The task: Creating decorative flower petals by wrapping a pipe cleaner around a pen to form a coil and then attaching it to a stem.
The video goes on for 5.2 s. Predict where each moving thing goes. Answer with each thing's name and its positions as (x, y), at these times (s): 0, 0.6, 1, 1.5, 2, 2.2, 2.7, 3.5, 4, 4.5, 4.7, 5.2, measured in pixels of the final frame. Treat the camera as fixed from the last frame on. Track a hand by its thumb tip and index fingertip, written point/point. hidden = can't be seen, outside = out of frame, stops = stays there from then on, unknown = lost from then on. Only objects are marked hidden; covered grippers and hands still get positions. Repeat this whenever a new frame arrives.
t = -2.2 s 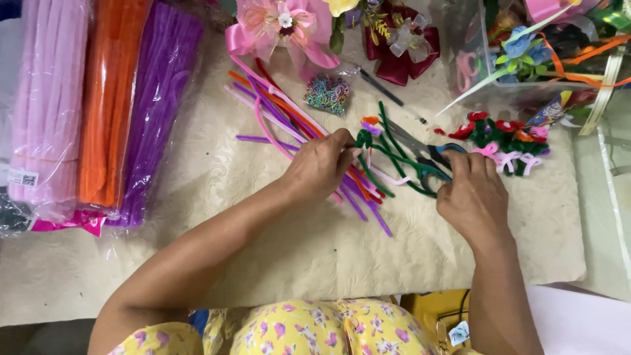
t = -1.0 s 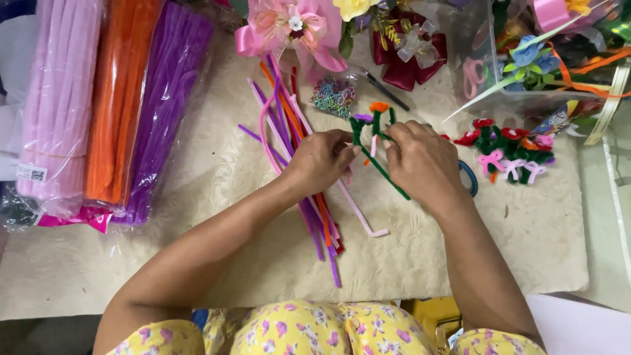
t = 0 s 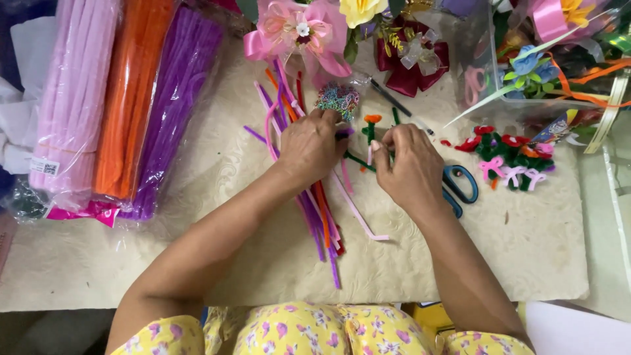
orange pipe-cleaner flower with green stem: (372, 127) (380, 133) (381, 149) (382, 151) (375, 152) (374, 151) (384, 125) (380, 123) stops
purple pipe-cleaner flower with green stem: (345, 136) hidden hidden hidden hidden hidden (346, 134) (381, 128) (377, 142) (370, 152) (370, 151) (375, 146)
left hand: (345, 146)/(337, 124) (375, 151)/(373, 119) (377, 149)/(379, 139) (375, 144)/(387, 145) (374, 155)/(379, 146) (374, 156)/(377, 148) (349, 148)/(347, 125) (368, 141)/(381, 118) (380, 135)/(386, 133) (371, 153)/(376, 148) (372, 149)/(378, 147) (377, 140)/(381, 137)
right hand: (378, 147)/(388, 143) (390, 145)/(392, 149) (389, 147)/(387, 136) (387, 151)/(388, 157) (383, 154)/(385, 163) (378, 155)/(382, 165) (390, 146)/(400, 146) (376, 146)/(378, 147) (380, 150)/(384, 159) (376, 152)/(386, 160) (377, 155)/(384, 162) (380, 158)/(374, 168)

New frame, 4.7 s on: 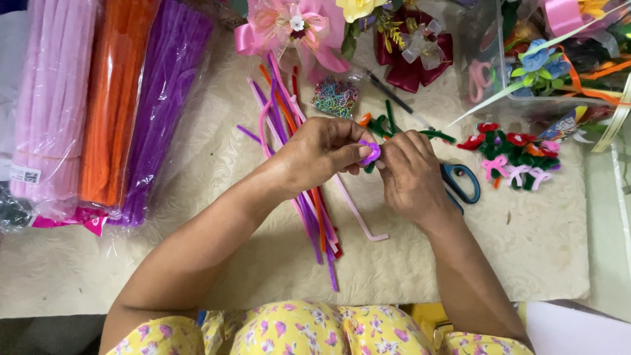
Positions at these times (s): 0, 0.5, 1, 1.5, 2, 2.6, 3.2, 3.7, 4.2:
orange pipe-cleaner flower with green stem: (375, 124) (375, 124) (384, 119) (381, 127) (370, 137) stops
purple pipe-cleaner flower with green stem: (369, 155) (374, 151) (359, 152) (357, 137) stops
pale pink pipe cleaner with bent end: (342, 189) (342, 189) (342, 189) (342, 189) (342, 189) (321, 172) (321, 187) (346, 233) (396, 190)
left hand: (371, 152)/(377, 149) (376, 144)/(381, 140) (357, 143)/(357, 146) (348, 127)/(354, 126) (343, 133)/(348, 122) (279, 101)/(274, 92) (299, 106)/(297, 102) (329, 145)/(335, 138) (352, 147)/(350, 128)
right hand: (376, 157)/(383, 164) (379, 160)/(372, 170) (415, 131)/(404, 116) (397, 145)/(394, 128) (386, 150)/(388, 132) (373, 160)/(365, 154) (334, 172)/(332, 154) (337, 174)/(329, 176) (394, 136)/(382, 137)

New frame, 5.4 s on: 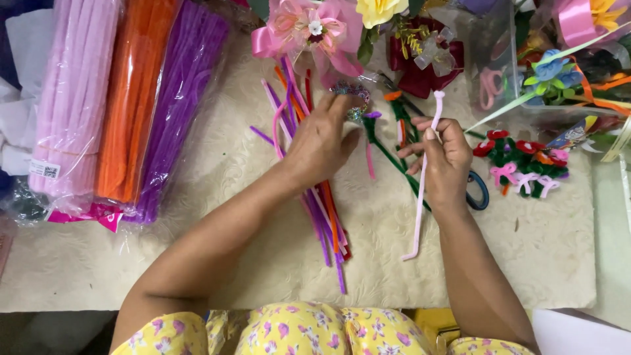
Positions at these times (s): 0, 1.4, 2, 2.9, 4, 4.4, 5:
pale pink pipe cleaner with bent end: (423, 177) (370, 165) (348, 145) (385, 201) stops
bright pink pipe cleaner: (276, 140) (233, 168) (263, 165) (286, 166) (303, 161) (309, 178) (330, 161)
black gel pen: (410, 105) (410, 105) (410, 105) (410, 105) (410, 105) (410, 105) (397, 92)
left hand: (356, 132)/(361, 102) (260, 109)/(260, 104) (279, 129)/(284, 111) (283, 129)/(286, 109) (262, 119)/(269, 115) (272, 121)/(280, 121) (303, 144)/(312, 138)
right hand: (430, 130)/(422, 132) (368, 167)/(373, 165) (354, 172)/(349, 149) (323, 184)/(311, 172) (333, 199)/(339, 214) (389, 145)/(382, 142) (405, 124)/(423, 111)

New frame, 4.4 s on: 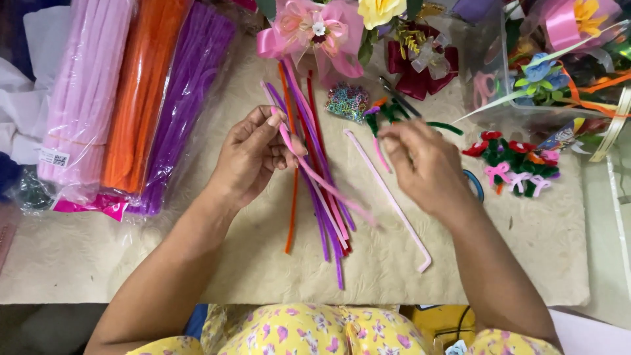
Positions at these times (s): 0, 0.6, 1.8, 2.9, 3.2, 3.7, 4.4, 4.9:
bright pink pipe cleaner: (312, 173) (333, 157) (321, 173) (310, 143) (338, 132) (340, 165) (341, 163) (346, 147)
black gel pen: (407, 105) (395, 95) hidden (304, 127) (303, 133) (321, 160) (332, 170) (326, 167)
left hand: (277, 118)/(284, 118) (305, 141)/(315, 135) (303, 138)/(310, 138) (307, 143)/(304, 129) (314, 152)/(302, 110) (322, 161)/(326, 149) (333, 175)/(337, 159) (324, 169)/(323, 162)
right hand: (389, 142)/(382, 139) (403, 125)/(420, 114) (378, 91)/(383, 91) (326, 157)/(320, 136) (349, 141)/(340, 141) (354, 157)/(344, 164) (351, 153)/(348, 164) (369, 152)/(353, 135)

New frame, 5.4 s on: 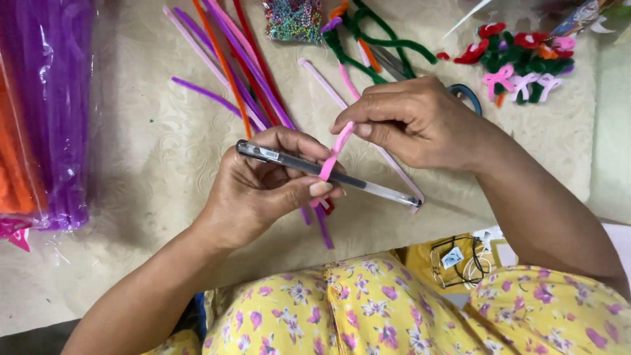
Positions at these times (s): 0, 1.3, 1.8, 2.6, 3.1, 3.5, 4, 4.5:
bright pink pipe cleaner: (337, 148) (330, 147) (331, 151) (321, 146) (321, 160) (336, 164) (318, 146) (333, 160)
black gel pen: (329, 175) (332, 150) (325, 153) (325, 137) (324, 144) (338, 171) (317, 143) (328, 165)
left hand: (327, 186)/(327, 159) (323, 153)/(332, 138) (322, 166)/(334, 137) (318, 152)/(322, 131) (315, 148)/(321, 133) (320, 176)/(332, 159) (312, 146)/(311, 135) (314, 165)/(323, 155)
right hand: (351, 127)/(335, 128) (340, 166)/(323, 156) (368, 150)/(328, 153) (319, 167)/(321, 175) (330, 172)/(333, 171) (345, 141)/(351, 159) (316, 175)/(308, 184) (349, 139)/(348, 156)

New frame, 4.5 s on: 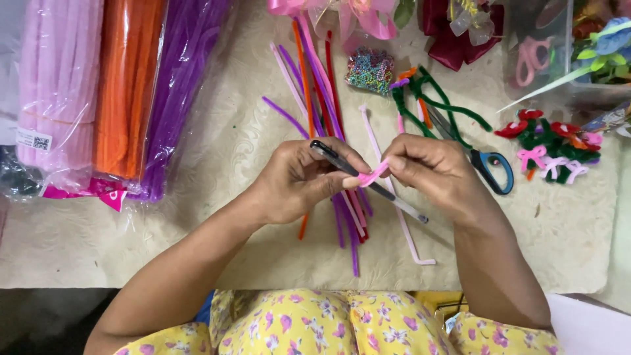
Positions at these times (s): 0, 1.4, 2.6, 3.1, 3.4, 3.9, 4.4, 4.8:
bright pink pipe cleaner: (371, 177) (354, 150) (359, 149) (359, 149) (362, 152) (368, 149) (380, 150) (365, 162)
black gel pen: (369, 181) (353, 146) (359, 148) (362, 150) (372, 154) (380, 146) (382, 146) (368, 192)
left hand: (356, 180)/(365, 172) (349, 149)/(351, 136) (350, 152)/(346, 134) (347, 150)/(343, 134) (354, 154)/(349, 140) (360, 161)/(356, 139) (336, 166)/(374, 163) (371, 179)/(376, 171)
right hand: (387, 160)/(383, 175) (353, 184)/(342, 202) (370, 166)/(347, 180) (373, 160)/(352, 159) (366, 157)/(358, 174) (373, 160)/(360, 161) (392, 167)/(382, 158) (374, 176)/(360, 173)

